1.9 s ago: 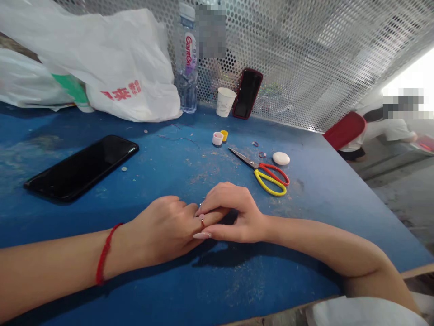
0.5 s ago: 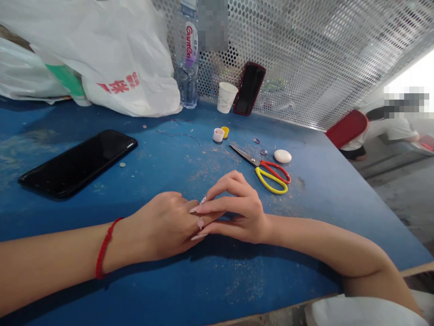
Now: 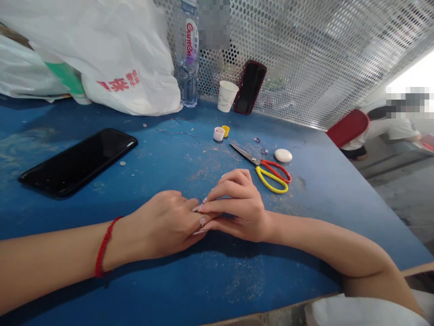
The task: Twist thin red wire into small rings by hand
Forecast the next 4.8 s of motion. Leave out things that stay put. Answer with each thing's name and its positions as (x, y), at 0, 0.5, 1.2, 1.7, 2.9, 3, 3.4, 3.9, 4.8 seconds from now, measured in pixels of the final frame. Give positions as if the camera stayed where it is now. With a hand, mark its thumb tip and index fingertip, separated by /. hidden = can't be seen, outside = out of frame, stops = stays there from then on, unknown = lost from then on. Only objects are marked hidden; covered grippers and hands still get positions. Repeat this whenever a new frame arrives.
thin red wire ring with pale bead: (202, 221) (203, 220) (203, 219) (202, 218) (199, 192) (199, 192) (200, 191) (202, 188) (201, 192)
left hand: (208, 216)/(195, 226) (209, 219)/(194, 227) (207, 217)/(199, 221) (211, 218)/(201, 222) (201, 241)/(235, 165) (201, 242)/(233, 168) (206, 246)/(232, 170) (203, 242)/(230, 170) (219, 224)/(229, 195)
right hand: (198, 226)/(195, 210) (198, 230)/(196, 213) (195, 219)/(195, 209) (195, 215)/(200, 211) (207, 195)/(208, 192) (207, 196)/(206, 192) (206, 196)/(205, 194) (213, 190)/(211, 195) (222, 218)/(216, 200)

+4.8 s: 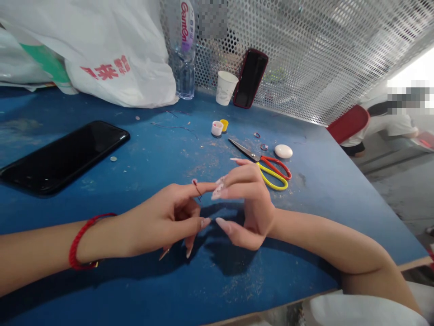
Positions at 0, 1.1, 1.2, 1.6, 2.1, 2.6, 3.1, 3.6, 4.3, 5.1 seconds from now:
thin red wire ring with pale bead: (197, 189) (214, 202) (212, 197) (207, 200) (205, 197) (205, 203) (209, 196) stops
left hand: (216, 223)/(227, 192) (187, 221)/(218, 211) (184, 212)/(211, 201) (207, 196)/(212, 192) (214, 197)/(199, 202) (217, 203)/(196, 216) (213, 199)/(211, 203) (211, 197)/(212, 207) (214, 197)/(210, 207) (213, 197)/(206, 202)
right hand: (219, 217)/(212, 198) (207, 214)/(214, 207) (207, 206)/(212, 203) (201, 194)/(209, 209) (208, 177)/(207, 198) (195, 205)/(210, 205) (203, 190)/(216, 199) (202, 188)/(215, 202) (202, 184)/(214, 199) (200, 184)/(214, 200)

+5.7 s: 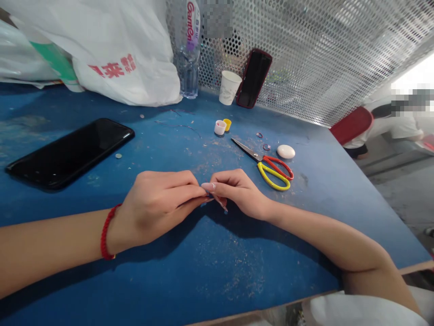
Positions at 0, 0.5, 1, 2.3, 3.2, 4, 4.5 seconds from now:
thin red wire ring with pale bead: (210, 195) (208, 184) (205, 185) (207, 178) (209, 184) stops
left hand: (210, 192)/(206, 197) (216, 191)/(206, 196) (211, 189)/(209, 192) (211, 183)/(208, 190) (210, 188)/(203, 200) stops
right hand: (198, 184)/(218, 202) (211, 181)/(203, 177) (208, 184)/(199, 179) (208, 176)/(204, 177) (203, 175)/(217, 188) (199, 180)/(208, 184) (202, 178)/(212, 182)

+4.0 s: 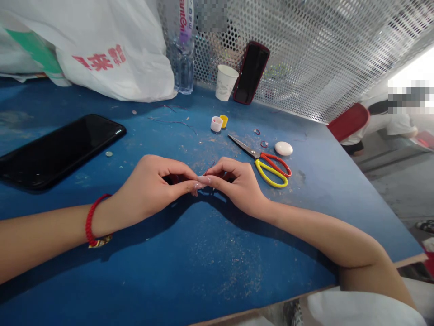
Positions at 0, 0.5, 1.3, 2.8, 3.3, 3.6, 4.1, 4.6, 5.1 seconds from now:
left hand: (203, 183)/(202, 191) (203, 185)/(199, 193) (205, 188)/(201, 197) (200, 183)/(196, 192) (200, 184)/(197, 193) (200, 181)/(196, 191) (202, 185)/(197, 193) (205, 193)/(196, 203) (206, 193)/(195, 204)
right hand: (194, 178)/(205, 182) (197, 176)/(208, 180) (197, 178)/(206, 190) (194, 186)/(202, 183) (193, 183)/(207, 182) (192, 187)/(208, 184) (198, 185)/(212, 186) (208, 183)/(221, 178) (201, 189)/(208, 151)

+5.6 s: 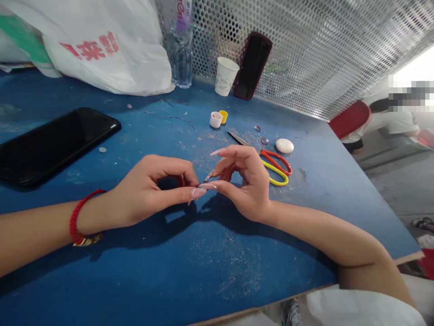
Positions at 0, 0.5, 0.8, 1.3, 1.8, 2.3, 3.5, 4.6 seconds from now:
thin red wire ring with pale bead: (202, 184) (202, 213) (204, 209) (205, 206) (201, 190) (200, 185) (202, 186) (198, 184)
left hand: (202, 188)/(190, 200) (201, 176)/(196, 188) (204, 203)/(200, 203) (208, 199)/(202, 205) (205, 187)/(201, 190) (204, 178)/(202, 184) (202, 173)/(185, 192) (200, 172)/(192, 187)
right hand: (202, 184)/(214, 154) (205, 175)/(202, 177) (208, 161)/(210, 165) (205, 165)/(207, 170) (203, 194)/(201, 191) (199, 183)/(205, 184) (197, 188)/(205, 189) (196, 180)/(208, 177)

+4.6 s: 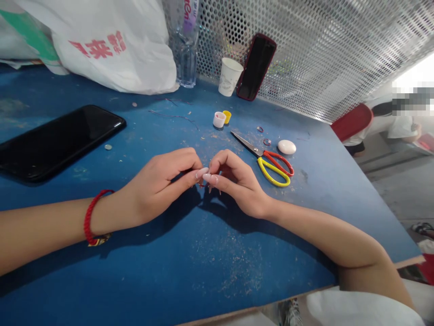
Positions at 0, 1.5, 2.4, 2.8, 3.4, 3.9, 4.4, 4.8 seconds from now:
thin red wire ring with pale bead: (203, 183) (204, 181) (205, 185) (209, 189) (214, 199) (224, 218) (218, 209) (205, 181)
left hand: (204, 171)/(196, 186) (198, 176)/(198, 193) (197, 182)/(197, 195) (199, 189)/(199, 198) (206, 198)/(201, 208) (206, 212)/(210, 220) (204, 199)/(202, 211) (201, 169)/(194, 188)
right hand: (200, 179)/(212, 176) (201, 174)/(205, 189) (201, 168)/(208, 193) (202, 178)/(209, 190) (208, 193)/(214, 198) (213, 206)/(219, 214) (209, 178)/(209, 190) (215, 179)/(212, 188)

